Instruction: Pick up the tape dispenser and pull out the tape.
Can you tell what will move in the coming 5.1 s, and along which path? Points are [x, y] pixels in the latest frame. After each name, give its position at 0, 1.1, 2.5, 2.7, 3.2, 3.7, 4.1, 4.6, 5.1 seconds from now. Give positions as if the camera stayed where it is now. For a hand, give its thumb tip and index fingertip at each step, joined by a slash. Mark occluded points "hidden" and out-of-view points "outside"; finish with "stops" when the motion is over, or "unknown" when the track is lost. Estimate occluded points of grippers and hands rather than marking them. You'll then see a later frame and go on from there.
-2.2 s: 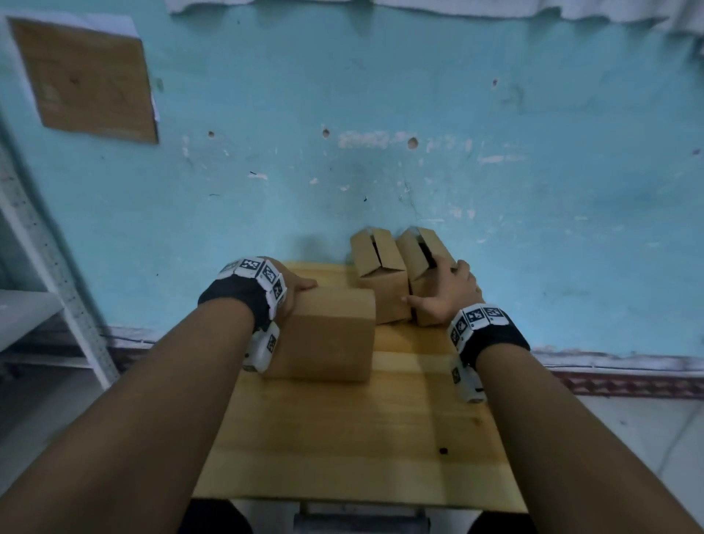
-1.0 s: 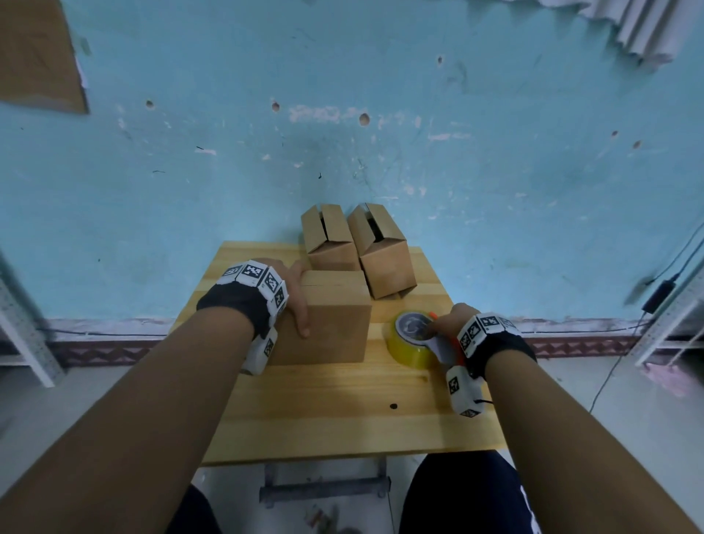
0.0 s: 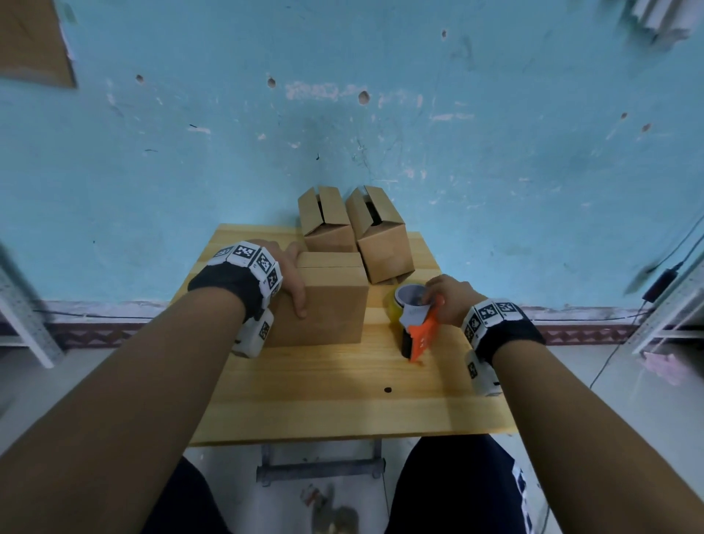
orange tape dispenser with yellowish tape roll: [412, 318] [398, 227] [355, 239] [354, 238] [351, 239] [351, 237] [353, 230] [347, 239] [358, 246]
closed brown cardboard box: [319, 298] [343, 300] [325, 298] [309, 286] stops
left hand: [304, 316]/[298, 256] [332, 327]/[338, 260] [331, 326]/[327, 267] [340, 289]/[337, 240] [304, 208]/[304, 236] [296, 217]/[288, 232] [283, 226]/[276, 234] [279, 239]/[270, 252] [260, 261]/[249, 274]
right hand: [431, 309]/[423, 305] [404, 180]/[389, 211] [358, 222]/[358, 220] [358, 222]/[360, 223] [357, 221]/[358, 220] [355, 221]/[356, 217] [338, 184]/[354, 218] [336, 200]/[358, 226] [343, 206]/[371, 234]

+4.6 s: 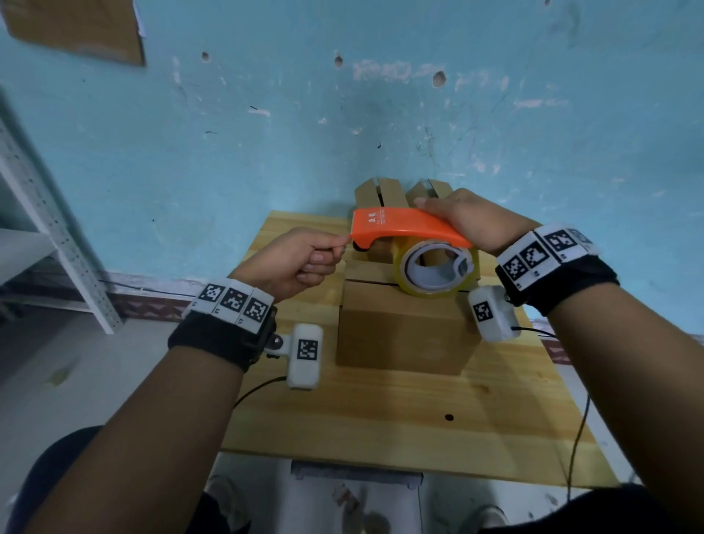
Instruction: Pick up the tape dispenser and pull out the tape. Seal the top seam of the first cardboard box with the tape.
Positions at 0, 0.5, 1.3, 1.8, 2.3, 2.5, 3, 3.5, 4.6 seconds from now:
orange tape dispenser with yellowish tape roll: [424, 246] [435, 255] [454, 262] [455, 261] [457, 263] [457, 262] [456, 264] [458, 263] [464, 272]
closed brown cardboard box: [407, 320] [407, 320] [407, 320] [407, 320] [407, 320] [407, 320] [407, 320] [407, 320] [439, 341]
left hand: [345, 240]/[336, 254] [322, 262]/[311, 277] [335, 312]/[323, 326] [356, 319]/[347, 333] [359, 316]/[354, 338] [358, 317]/[360, 330] [349, 301]/[347, 288] [395, 245]/[410, 247] [405, 349]/[401, 267]
right hand: [414, 199]/[439, 232] [422, 207]/[454, 243] [438, 219]/[473, 252] [438, 217]/[467, 254] [440, 216]/[470, 254] [439, 217]/[469, 253] [441, 217]/[471, 253] [441, 216]/[471, 253] [438, 235]/[485, 261]

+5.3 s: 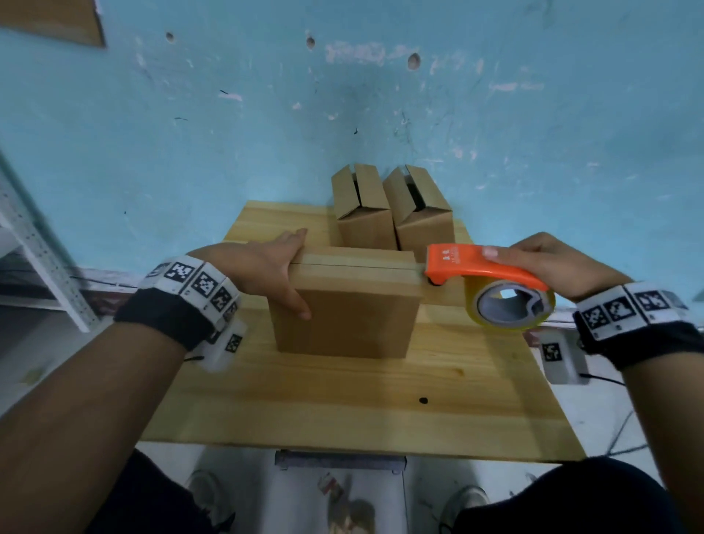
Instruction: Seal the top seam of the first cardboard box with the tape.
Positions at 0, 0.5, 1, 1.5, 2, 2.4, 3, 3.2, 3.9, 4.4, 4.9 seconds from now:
orange tape dispenser with yellowish tape roll: [494, 282] [498, 298] [502, 284] [513, 313] [524, 328] [530, 331] [526, 346] [514, 343] [470, 325] [436, 310] [442, 291]
left hand: [313, 318]/[309, 229] [311, 324]/[320, 251] [308, 324]/[320, 253] [305, 325]/[320, 253] [305, 327]/[321, 255] [310, 330]/[324, 258] [309, 324]/[321, 259] [307, 324]/[321, 259] [307, 331]/[329, 259] [304, 314]/[328, 244] [306, 315]/[331, 248]
right hand: [480, 255]/[515, 283] [499, 277]/[507, 310] [505, 260]/[507, 291] [503, 291]/[519, 322] [517, 306]/[530, 334] [539, 318]/[526, 341] [508, 327]/[534, 353] [493, 319]/[516, 342] [444, 303]/[479, 317] [421, 298]/[462, 310] [435, 281]/[469, 306]

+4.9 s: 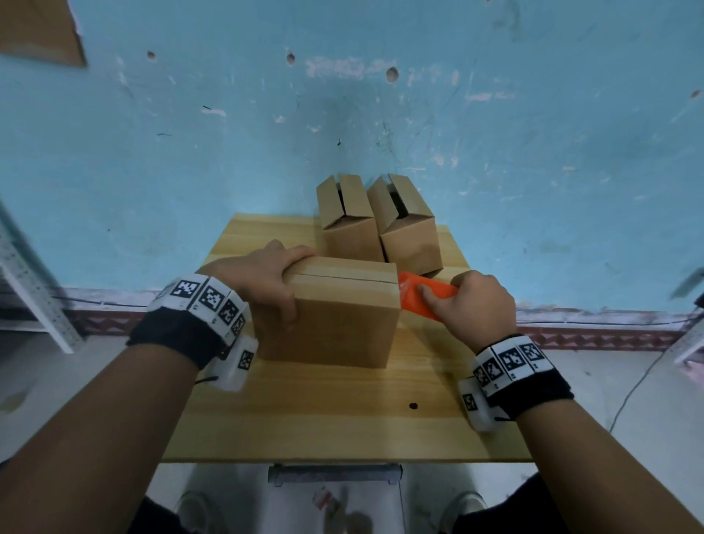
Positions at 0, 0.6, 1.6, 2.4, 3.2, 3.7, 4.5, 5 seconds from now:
orange tape dispenser with yellowish tape roll: [427, 295] [453, 273] [454, 292] [451, 307] [468, 299] [464, 297] [456, 294] [474, 298]
closed brown cardboard box: [330, 310] [329, 312] [340, 317] [370, 298] [368, 299] stops
left hand: [293, 325]/[316, 257] [292, 327]/[317, 258] [354, 302]/[304, 248] [371, 266]/[305, 226] [384, 283]/[355, 241] [395, 273]/[406, 269] [374, 283]/[345, 259] [326, 282]/[284, 265]
right hand: [420, 286]/[454, 309] [456, 252]/[481, 295] [461, 258]/[466, 296] [445, 276]/[455, 313] [469, 268]/[470, 302] [466, 268]/[475, 302] [462, 263]/[459, 292] [471, 266]/[478, 300]

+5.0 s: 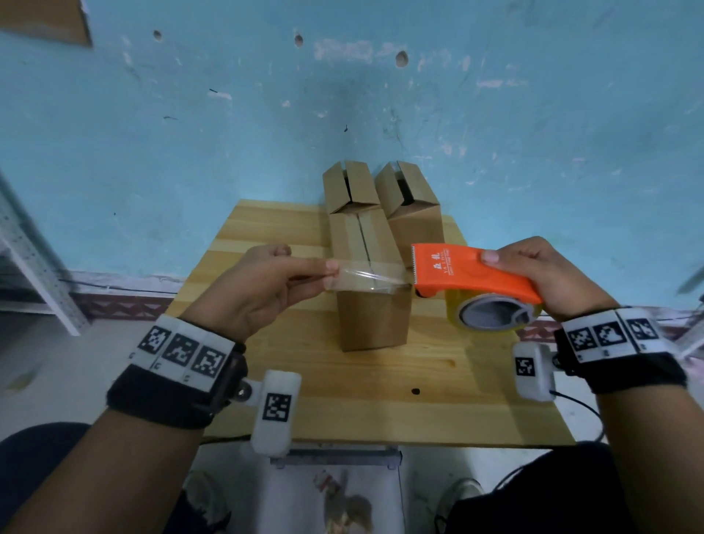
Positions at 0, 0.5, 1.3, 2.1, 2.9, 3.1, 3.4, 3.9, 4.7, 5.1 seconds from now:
orange tape dispenser with yellowish tape roll: [481, 284] [494, 297] [492, 294] [478, 316] [454, 313] [471, 321] [494, 326] [510, 323] [463, 308] [452, 299]
left hand: [333, 265]/[291, 248] [297, 279]/[255, 268] [317, 300]/[323, 303] [343, 299]/[337, 301] [411, 279]/[400, 228] [415, 282]/[393, 225] [418, 288]/[385, 225] [425, 280]/[386, 233] [438, 280]/[409, 239] [436, 286]/[419, 251]
right hand: [479, 252]/[484, 287] [495, 269]/[505, 300] [493, 268]/[495, 293] [471, 292]/[496, 318] [453, 285]/[465, 314] [465, 292]/[462, 316] [495, 298]/[486, 324] [502, 304]/[524, 329] [435, 276]/[479, 291] [425, 272]/[471, 278]

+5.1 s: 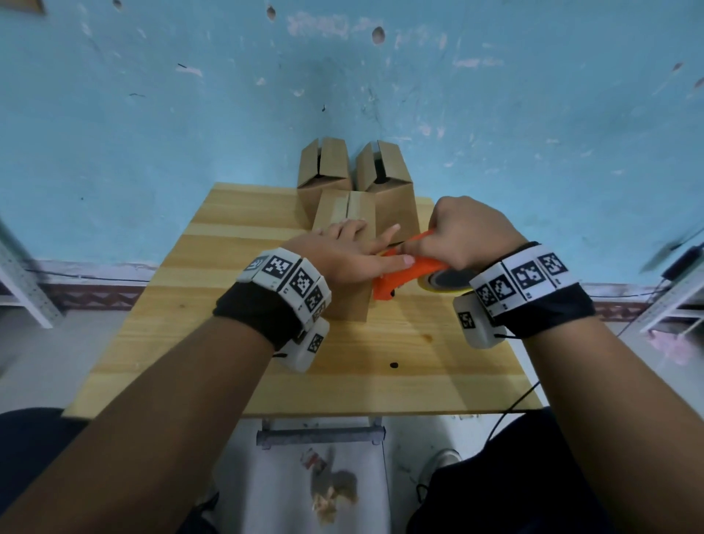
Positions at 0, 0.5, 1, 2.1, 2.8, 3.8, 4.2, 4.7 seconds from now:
orange tape dispenser with yellowish tape roll: [424, 271] [427, 285] [429, 300] [402, 288] [400, 304] stops
closed brown cardboard box: [343, 257] [341, 256] [341, 255] [338, 258] [340, 261] [338, 258] [338, 258] [323, 257]
left hand: [410, 261]/[395, 228] [398, 259]/[390, 227] [390, 255]/[388, 226] [368, 254]/[355, 201] [371, 278]/[361, 221] [306, 271]/[277, 223] [298, 260]/[294, 240] [286, 282]/[304, 240]
right hand: [400, 248]/[444, 252] [419, 275]/[411, 275] [410, 280]/[413, 294] [399, 292]/[418, 298] [393, 270]/[386, 265] [369, 276]/[377, 283] [384, 260]/[378, 259] [360, 278]/[345, 246]

